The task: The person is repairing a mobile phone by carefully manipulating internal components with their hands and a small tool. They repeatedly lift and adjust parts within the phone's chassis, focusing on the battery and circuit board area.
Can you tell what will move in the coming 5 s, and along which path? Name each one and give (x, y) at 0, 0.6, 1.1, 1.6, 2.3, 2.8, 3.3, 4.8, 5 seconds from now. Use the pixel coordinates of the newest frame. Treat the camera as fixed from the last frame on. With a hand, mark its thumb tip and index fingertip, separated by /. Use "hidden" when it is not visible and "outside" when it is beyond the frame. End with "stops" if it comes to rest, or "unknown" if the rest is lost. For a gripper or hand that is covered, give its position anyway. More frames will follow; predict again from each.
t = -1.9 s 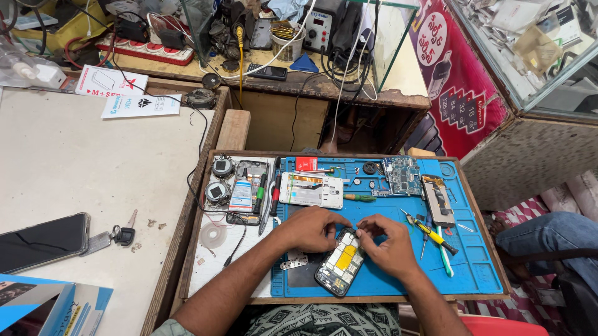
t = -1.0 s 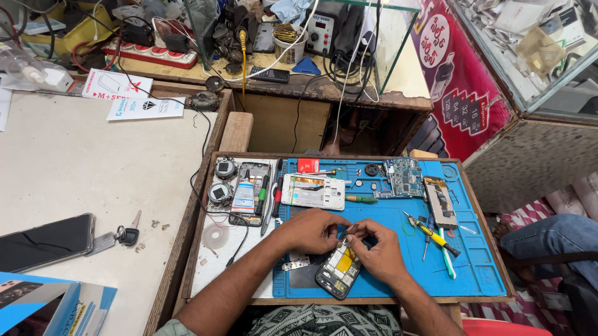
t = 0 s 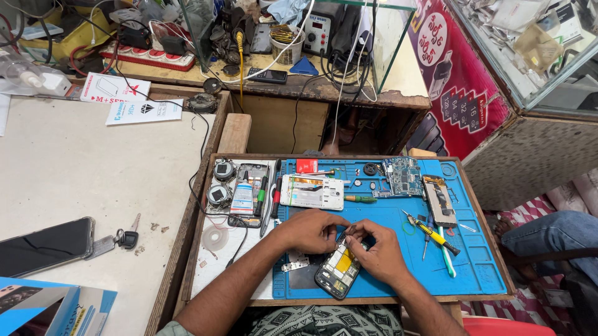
black opened phone chassis with yellow tape: (341, 265) (340, 265) (340, 265) (340, 265) (340, 265) (340, 265) (343, 264) (357, 257) (357, 256)
small thin metal blade tool: (347, 237) (346, 237) (346, 237) (346, 237) (346, 237) (346, 238) (348, 236) (359, 231) (358, 230)
left hand: (331, 246)/(348, 228) (333, 246)/(350, 227) (334, 246)/(348, 227) (334, 245)/(349, 229) (332, 248)/(349, 228) (333, 258)/(349, 232) (309, 290)/(342, 238) (330, 288)/(363, 208) (330, 288)/(365, 208)
right hand: (349, 239)/(349, 234) (349, 239)/(349, 234) (349, 240)/(350, 234) (348, 240)/(350, 234) (348, 241)/(349, 234) (348, 241)/(350, 234) (350, 239)/(351, 232) (360, 232)/(361, 225) (359, 232)/(360, 226)

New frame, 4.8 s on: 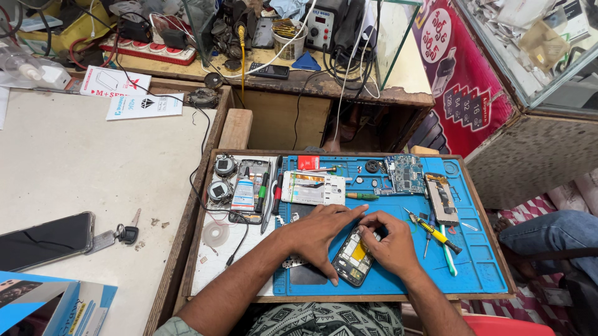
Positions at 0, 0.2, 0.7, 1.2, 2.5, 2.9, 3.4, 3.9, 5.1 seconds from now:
small thin metal blade tool: (360, 228) (359, 227) (352, 235) (348, 244) (343, 254) (350, 241) (343, 258) (351, 241) (351, 234)
right hand: (361, 229)/(362, 223) (360, 229)/(361, 223) (353, 238)/(357, 232) (351, 246)/(354, 243) (345, 258)/(351, 254) (350, 242)/(356, 240) (348, 260)/(353, 258) (353, 245)/(358, 242) (355, 240)/(359, 238)

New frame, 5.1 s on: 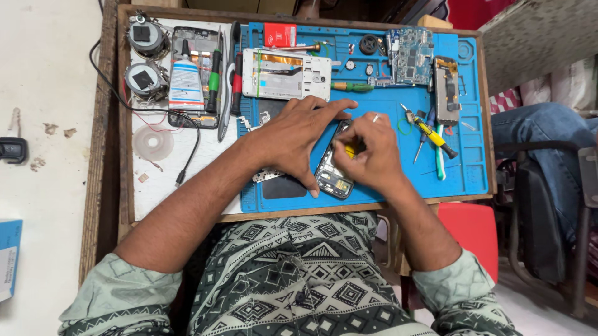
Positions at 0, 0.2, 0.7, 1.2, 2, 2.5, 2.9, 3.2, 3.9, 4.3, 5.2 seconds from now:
small thin metal blade tool: (334, 140) (318, 169) (313, 178) (332, 157) (323, 168) (326, 158) (323, 163) (317, 178) (323, 165) (325, 162) (338, 136)
right hand: (337, 147)/(344, 146) (326, 171)/(331, 171) (320, 181)/(326, 180) (337, 162)/(340, 156) (328, 173)/(335, 170) (327, 165)/(335, 163) (326, 165)/(334, 163) (320, 181)/(328, 180) (327, 169)/(335, 168) (327, 168)/(335, 166) (340, 141)/(347, 138)

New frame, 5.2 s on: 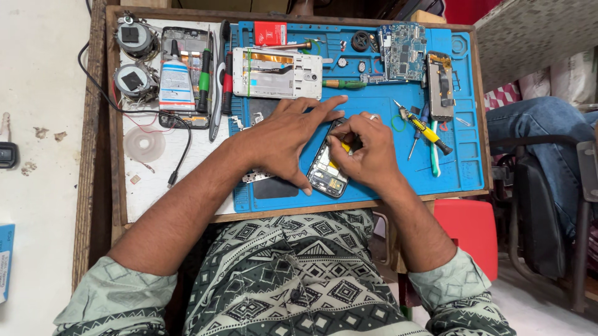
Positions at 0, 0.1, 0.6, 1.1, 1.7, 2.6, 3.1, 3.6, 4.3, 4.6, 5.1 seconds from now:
small thin metal blade tool: (329, 136) (328, 137) (324, 148) (328, 135) (323, 145) (325, 144) (336, 123) (339, 114) (328, 140) (326, 144) (331, 135)
left hand: (302, 196)/(344, 96) (301, 197)/(341, 94) (303, 197)/(341, 90) (303, 196)/(341, 88) (301, 196)/(337, 86) (300, 196)/(342, 89) (299, 199)/(341, 91) stops
right hand: (331, 141)/(338, 138) (330, 142)/(337, 139) (325, 156)/(332, 155) (332, 135)/(338, 133) (327, 147)/(335, 144) (327, 149)/(334, 145) (338, 127)/(346, 125) (341, 116)/(349, 112) (334, 139)/(341, 135) (331, 143)/(339, 140) (333, 144)/(341, 142)

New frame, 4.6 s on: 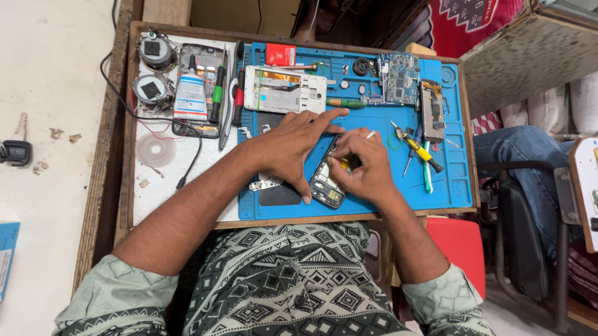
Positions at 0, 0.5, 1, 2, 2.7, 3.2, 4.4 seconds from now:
small thin metal blade tool: (329, 157) (334, 149) (327, 157) (341, 131) (333, 153) (342, 130) (375, 127)
left hand: (302, 205)/(345, 112) (302, 204)/(346, 112) (301, 205)/(346, 112) (301, 206)/(345, 108) (302, 205)/(347, 108) (300, 207)/(347, 111) (330, 157)/(329, 137)
right hand: (334, 157)/(341, 154) (335, 157)/(343, 156) (330, 159)/(337, 156) (343, 135)/(351, 133) (334, 156)/(341, 154) (344, 135)/(353, 132) (373, 127)/(377, 127)

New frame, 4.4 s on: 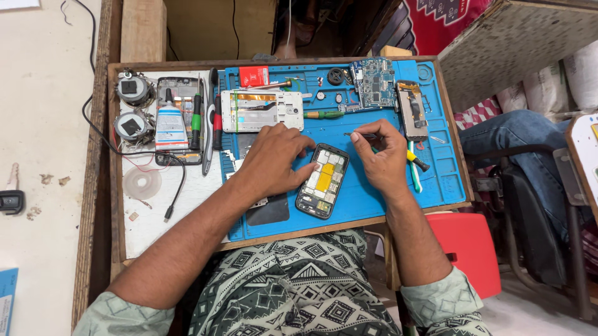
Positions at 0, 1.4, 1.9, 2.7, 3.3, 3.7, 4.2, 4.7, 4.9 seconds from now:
black opened phone chassis with yellow tape: (322, 181) (313, 186) (316, 186) (309, 152) (299, 108) (203, 110) (178, 84) (247, 109) (265, 110)
small thin metal blade tool: (355, 134) (340, 140) (354, 134) (382, 129) (383, 128) (383, 126) (408, 117) (415, 126) (409, 129)
left hand: (313, 169)/(311, 149) (299, 138)/(297, 136) (317, 205)/(290, 158) (296, 157)/(295, 137) (268, 104)/(287, 99) (207, 75)/(237, 98) (155, 57)/(225, 66) (190, 78)/(279, 89) (209, 82)/(289, 88)
right hand: (354, 135)/(358, 134) (342, 141)/(342, 137) (355, 135)/(356, 132) (387, 128)/(386, 127) (388, 128)/(387, 127) (389, 125)/(389, 123) (416, 120)/(415, 122) (421, 128)/(421, 126) (414, 130)/(416, 128)

